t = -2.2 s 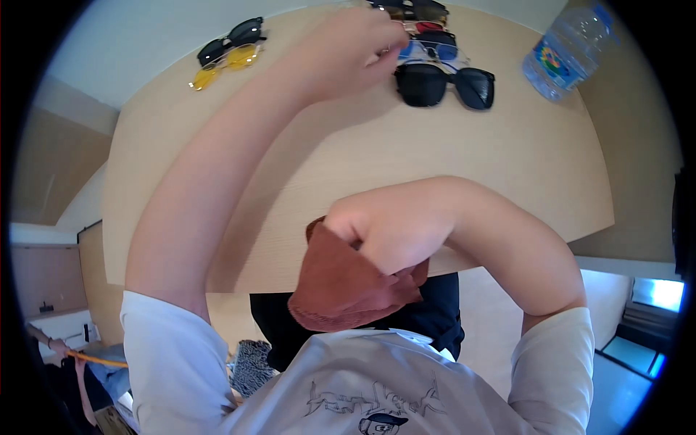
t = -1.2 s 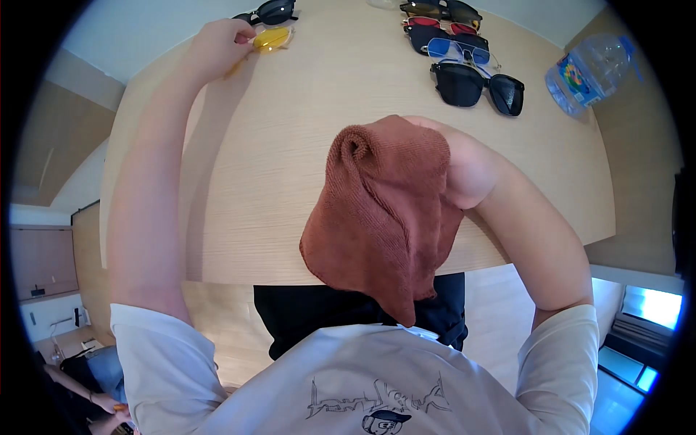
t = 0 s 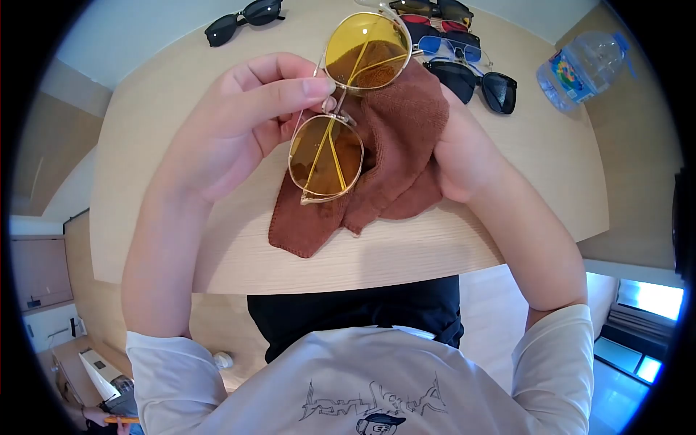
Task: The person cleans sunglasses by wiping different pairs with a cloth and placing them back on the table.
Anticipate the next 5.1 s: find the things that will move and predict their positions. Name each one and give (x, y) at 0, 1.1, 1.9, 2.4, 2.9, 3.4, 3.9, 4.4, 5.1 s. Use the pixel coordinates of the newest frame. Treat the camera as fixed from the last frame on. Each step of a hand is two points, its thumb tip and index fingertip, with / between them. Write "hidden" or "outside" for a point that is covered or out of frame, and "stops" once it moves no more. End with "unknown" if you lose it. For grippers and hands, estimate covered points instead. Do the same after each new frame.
reddish-brown cleaning cloth: (386, 152) (396, 151) (391, 160) (367, 198) (374, 151) (395, 123) (414, 133) (401, 139) (437, 127)
yellow-lens metal-frame sunglasses: (345, 105) (308, 126) (193, 80) (311, 68) (299, 63) (249, 51) (311, 129) (204, 75) (340, 109)
left hand: (312, 82)/(313, 86) (274, 99)/(288, 109) (199, 34)/(203, 36) (258, 59)/(283, 44) (244, 57)/(272, 50) (212, 38)/(234, 29) (279, 91)/(305, 90) (193, 54)/(226, 36) (295, 70)/(304, 86)
right hand: (398, 81)/(358, 77) (420, 68)/(385, 60) (389, 109)/(357, 125) (341, 146)/(319, 162) (392, 71)/(354, 80) (437, 58)/(422, 57) (400, 76)/(373, 71) (387, 105)/(361, 124) (465, 61)/(409, 64)

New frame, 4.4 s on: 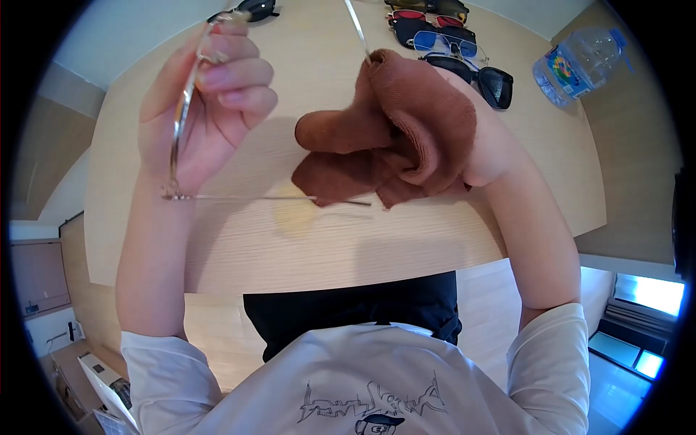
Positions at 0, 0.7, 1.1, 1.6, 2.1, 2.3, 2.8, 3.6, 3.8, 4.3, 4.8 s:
reddish-brown cleaning cloth: (400, 130) (436, 118) (425, 107) (411, 110) (418, 112) (421, 113) (426, 108) (408, 115) (410, 115) (419, 115) (370, 138)
yellow-lens metal-frame sunglasses: (198, 65) (344, 92) (377, 124) (377, 160) (358, 138) (356, 129) (360, 124) (358, 147) (351, 128) (325, 65) (324, 74)
left hand: (187, 45)/(222, 27) (292, 60)/(301, 77) (354, 93)/(331, 107) (370, 157)/(338, 143) (352, 119)/(319, 119) (348, 109)/(319, 110) (344, 105)/(321, 113) (354, 122)/(345, 119) (334, 101)/(329, 104) (245, 50)/(266, 48) (281, 62)/(295, 63)
right hand: (386, 96)/(359, 116) (464, 52)/(407, 55) (448, 56)/(388, 58) (421, 56)/(361, 63) (431, 69)/(370, 60) (435, 57)/(381, 49) (456, 49)/(411, 41) (424, 68)/(376, 60) (414, 69)/(375, 64) (460, 51)/(408, 44) (365, 153)/(341, 132)

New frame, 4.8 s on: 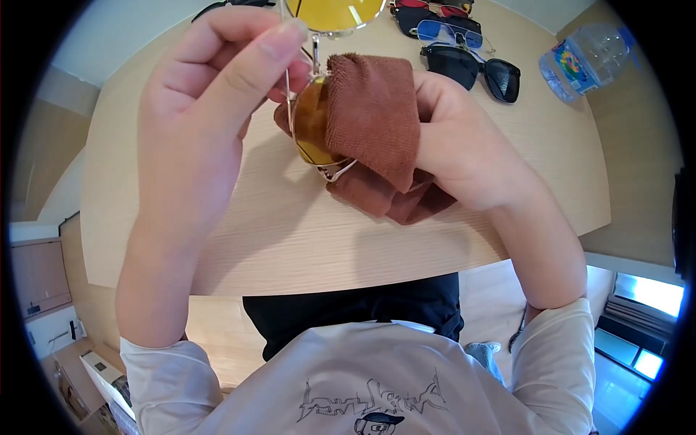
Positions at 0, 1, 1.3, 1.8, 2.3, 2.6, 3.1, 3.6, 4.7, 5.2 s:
reddish-brown cleaning cloth: (372, 130) (389, 129) (380, 131) (383, 135) (403, 106) (427, 90) (458, 78) (426, 108) (380, 82) (367, 88)
yellow-lens metal-frame sunglasses: (321, 60) (314, 35) (317, 45) (342, 52) (264, 33) (265, 86) (112, 81) (317, 50) (299, 41) (305, 27)
left hand: (271, 46)/(287, 48) (259, 39)/(264, 34) (265, 51)/(262, 48) (298, 69)/(286, 16) (184, 24)/outside (206, 61)/outside (118, 75)/(154, 14) (256, 36)/(289, 10) (263, 25)/(279, 2) (281, 19)/(302, 27)
right hand: (367, 148)/(340, 124) (378, 94)/(346, 97) (363, 118)/(340, 94) (366, 121)/(343, 101) (463, 33)/(425, 25) (495, 34)/(441, 16) outside/(470, 3) (426, 74)/(389, 84) outside/(315, 12) (348, 4)/(320, 10)

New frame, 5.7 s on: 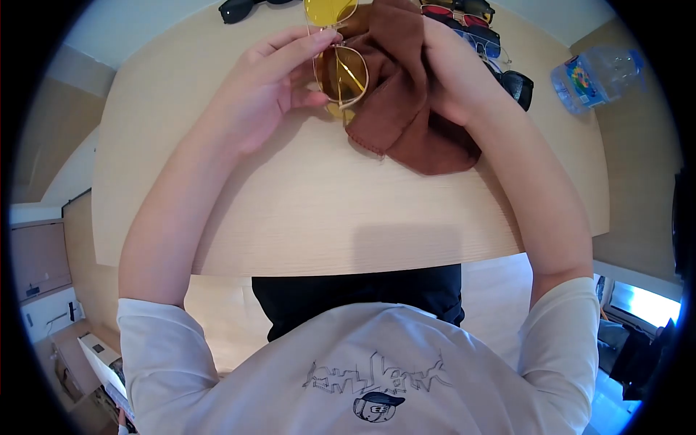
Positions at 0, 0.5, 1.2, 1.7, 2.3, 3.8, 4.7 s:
reddish-brown cleaning cloth: (397, 92) (412, 83) (403, 87) (404, 95) (418, 71) (403, 126) (413, 119)
yellow-lens metal-frame sunglasses: (334, 38) (337, 48) (344, 51) (351, 92) (366, 102) (354, 46) (345, 48)
left hand: (317, 38)/(343, 37) (320, 34)/(339, 30) (315, 40)/(353, 49) (347, 81)/(358, 75) (348, 82)/(363, 88) (328, 45)/(342, 44) (329, 45)/(342, 42)
right hand: (390, 17)/(361, 22) outside (403, 19)/(369, 22) (368, 41)/(348, 27) outside (377, 86)/(361, 81) (397, 54)/(381, 61)

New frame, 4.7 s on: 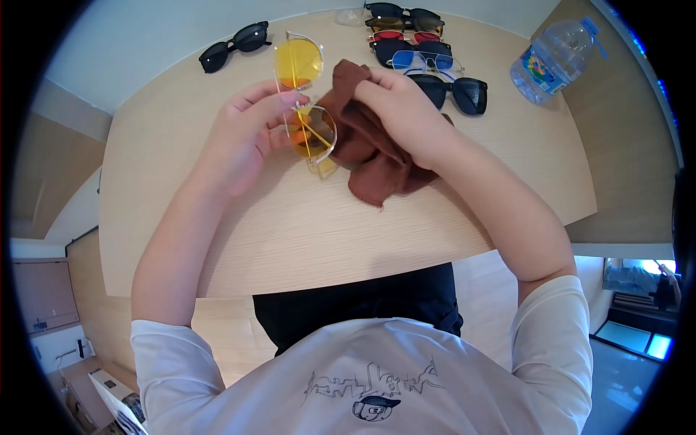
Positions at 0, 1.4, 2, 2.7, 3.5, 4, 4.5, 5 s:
reddish-brown cleaning cloth: (370, 144) (393, 281) (392, 190) (350, 165) (353, 158) (359, 158) (368, 147) (337, 165)
yellow-lens metal-frame sunglasses: (303, 100) (477, 121) (459, 118) stops
black round-lens sunglasses: (234, 46) (234, 46) (240, 37) (241, 74) (313, 160) (288, 158) (225, 114) (227, 102)
left hand: (294, 96)/(304, 90) (458, 104)/(459, 91) (239, 44)/(239, 34) (223, 78)/(228, 64) (285, 166)/(298, 154) (276, 153)/(283, 145) (217, 125)/(227, 102) (208, 103)/(219, 84)
right hand: (348, 92)/(338, 99) (349, 294)/(357, 294) (350, 294)/(355, 296) (331, 97)/(304, 130) (323, 109)/(316, 107) (342, 104)/(334, 113) (356, 101)/(353, 106) (326, 125)/(310, 151)

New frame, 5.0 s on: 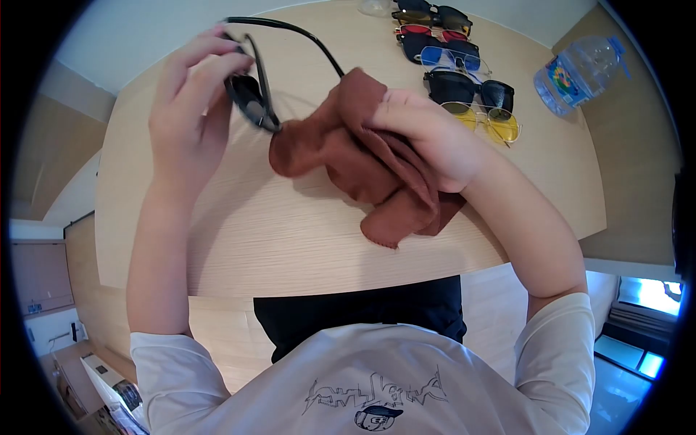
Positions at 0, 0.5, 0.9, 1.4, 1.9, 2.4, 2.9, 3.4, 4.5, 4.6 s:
reddish-brown cleaning cloth: (370, 158) (377, 176) (384, 154) (394, 145) (401, 135) (407, 119) (384, 161) (387, 157) (365, 197) (372, 189)
black round-lens sunglasses: (248, 82) (290, 102) (288, 95) (309, 116) (330, 139) (365, 196) (349, 173) (352, 182) (326, 124) (321, 124)
left hand: (227, 80)/(244, 59) (269, 102)/(297, 85) (262, 103)/(274, 88) (283, 127)/(295, 112) (304, 152)/(317, 137) (333, 204)/(350, 192) (326, 177)/(343, 181) (332, 178)/(347, 174) (297, 135)/(315, 117) (294, 130)/(311, 112)
right hand: (362, 113)/(341, 140) (342, 129)/(327, 139) (357, 110)/(340, 113) (382, 89)/(350, 88) (391, 70)/(360, 75) (423, 41)/(389, 49) (353, 129)/(322, 135) (357, 109)/(331, 110) (333, 157)/(331, 165) (344, 150)/(333, 159)

